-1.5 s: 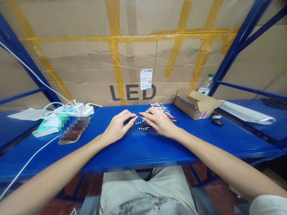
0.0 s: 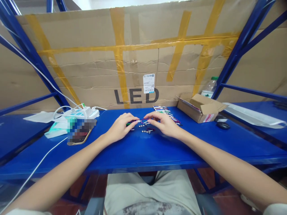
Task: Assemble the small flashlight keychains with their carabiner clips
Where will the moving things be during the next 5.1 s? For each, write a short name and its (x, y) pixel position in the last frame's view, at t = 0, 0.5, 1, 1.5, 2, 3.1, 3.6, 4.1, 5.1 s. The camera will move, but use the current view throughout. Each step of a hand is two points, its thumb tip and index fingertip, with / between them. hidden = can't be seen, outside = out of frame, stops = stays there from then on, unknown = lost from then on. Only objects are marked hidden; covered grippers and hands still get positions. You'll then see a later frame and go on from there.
purple mini flashlight with carabiner: (139, 121) (138, 121) (139, 120) (139, 120) (137, 128) (139, 140) stops
left hand: (138, 122)/(140, 120) (138, 122)/(139, 122) (138, 122)/(140, 121) (138, 123)/(139, 121) (137, 130)/(137, 128) (138, 142)/(138, 139) (139, 145)/(137, 140) (138, 144)/(136, 141) (139, 142)/(136, 141)
right hand: (148, 120)/(144, 119) (147, 122)/(148, 121) (148, 122)/(149, 122) (149, 122)/(150, 122) (147, 128)/(147, 128) (150, 139)/(149, 140) (151, 138)/(152, 140) (149, 129)/(150, 130) (144, 142)/(147, 138)

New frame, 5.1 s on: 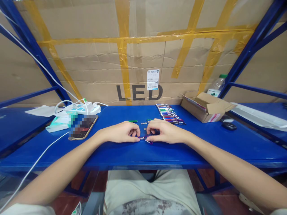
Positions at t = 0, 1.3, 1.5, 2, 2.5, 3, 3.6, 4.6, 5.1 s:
purple mini flashlight body: (134, 127) (134, 127) (134, 127) (135, 126) (136, 119) (137, 119) (137, 117) (139, 118) (140, 119)
silver button battery: (145, 129) (145, 129) (145, 129) (145, 129) (145, 129) (146, 131) (148, 123) (147, 114) (146, 114)
left hand: (141, 140)/(138, 138) (134, 123)/(132, 126) (133, 127)/(131, 127) (135, 126)/(133, 126) (139, 122)/(140, 119) (140, 121)/(140, 118) (140, 119)/(139, 117) (141, 121)/(141, 119) (142, 123)/(142, 120)
right hand: (146, 140)/(150, 136) (150, 126)/(150, 128) (150, 126)/(149, 127) (147, 130)/(145, 128) (146, 130)/(145, 131) (146, 133)/(148, 133) (149, 123)/(150, 124) (147, 112)/(148, 112) (145, 116)/(146, 114)

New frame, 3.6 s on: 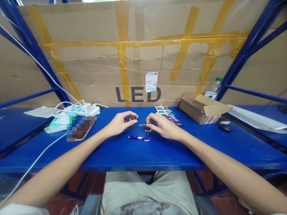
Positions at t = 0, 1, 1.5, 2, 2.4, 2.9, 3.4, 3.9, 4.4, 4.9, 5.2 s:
purple mini flashlight body: (135, 119) (137, 120) (139, 121) (139, 123) (139, 123) (138, 123) (137, 122) (137, 120) stops
silver button battery: (146, 124) (145, 115) (144, 116) (141, 119) hidden hidden hidden hidden hidden hidden hidden
left hand: (138, 121)/(137, 118) (140, 123)/(140, 120) (140, 124)/(140, 121) (141, 125)/(141, 122) (142, 126)/(141, 122) (143, 126)/(139, 123) (142, 124)/(138, 122) (140, 123)/(138, 120) (139, 121)/(138, 118) stops
right hand: (147, 124)/(148, 125) (145, 114)/(147, 114) (143, 118)/(144, 116) (143, 119)/(142, 118) (141, 121)/(141, 108) (140, 122)/(140, 108) (142, 120)/(141, 108) (146, 126)/(144, 124) (145, 131)/(146, 132) (145, 127)/(147, 128) (145, 125)/(146, 127)

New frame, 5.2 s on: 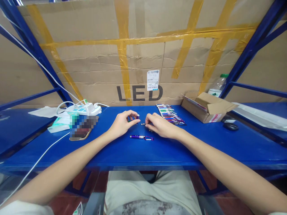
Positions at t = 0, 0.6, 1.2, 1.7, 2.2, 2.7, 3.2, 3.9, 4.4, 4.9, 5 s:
silver button battery: (146, 125) (146, 120) (147, 117) (142, 120) (142, 120) hidden hidden hidden hidden hidden hidden
right hand: (146, 124)/(148, 126) (146, 119)/(147, 120) (146, 117)/(146, 109) (142, 120)/(141, 108) (141, 121)/(142, 108) (141, 122)/(142, 108) (149, 131)/(150, 131) (150, 131)/(151, 132) (148, 130)/(149, 131) stops

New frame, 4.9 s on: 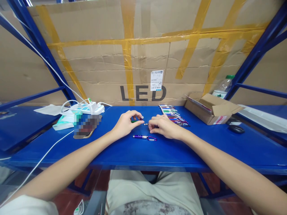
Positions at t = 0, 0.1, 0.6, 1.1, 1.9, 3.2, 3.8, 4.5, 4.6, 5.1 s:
purple mini flashlight body: (141, 118) (141, 118) (142, 119) (142, 119) (145, 124) (143, 119) (141, 119) (142, 120) (143, 120) (146, 122)
flashlight end cap with key ring: hidden hidden hidden hidden hidden (155, 128) (154, 126) (151, 122) (151, 117) (149, 121)
silver button battery: (150, 131) (150, 131) (151, 130) (150, 130) (148, 122) hidden hidden hidden hidden hidden
left hand: (145, 121)/(142, 119) (144, 121)/(142, 119) (144, 121)/(142, 119) (145, 122)/(142, 120) (147, 127)/(146, 124) (145, 123)/(144, 118) (144, 121)/(141, 118) (145, 122)/(143, 117) (146, 123)/(144, 120) (146, 124)/(147, 122)
right hand: (150, 130)/(153, 131) (150, 131)/(153, 131) (152, 131)/(151, 127) (152, 131)/(151, 130) (149, 122)/(151, 118) (158, 131)/(156, 131) (156, 130)/(156, 130) (152, 121)/(153, 122) (152, 117)/(153, 118) (150, 120)/(151, 122)

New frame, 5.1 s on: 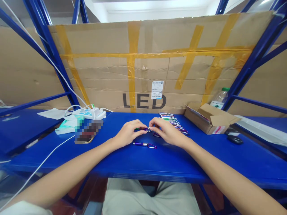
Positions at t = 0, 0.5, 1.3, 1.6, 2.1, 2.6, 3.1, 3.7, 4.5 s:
purple mini flashlight body: (146, 129) (145, 130) (145, 129) (145, 129) (144, 128) (145, 129) (145, 130) (146, 131) (143, 123)
flashlight end cap with key ring: (149, 128) (148, 130) (148, 129) (148, 129) (148, 128) (148, 129) (148, 130) (149, 131) (145, 122)
left hand: (147, 131)/(148, 129) (147, 131)/(146, 130) (146, 131)/(145, 129) (146, 130)/(146, 128) (146, 130)/(145, 127) (146, 131)/(146, 128) (146, 131)/(146, 130) (145, 131)/(148, 129) (144, 124)/(145, 122)
right hand: (150, 127)/(151, 129) (150, 128)/(150, 130) (147, 128)/(149, 130) (145, 130)/(150, 131) (145, 127)/(149, 127) (149, 128)/(149, 132) (148, 130)/(149, 133) (147, 131)/(152, 132) (157, 136)/(158, 138)

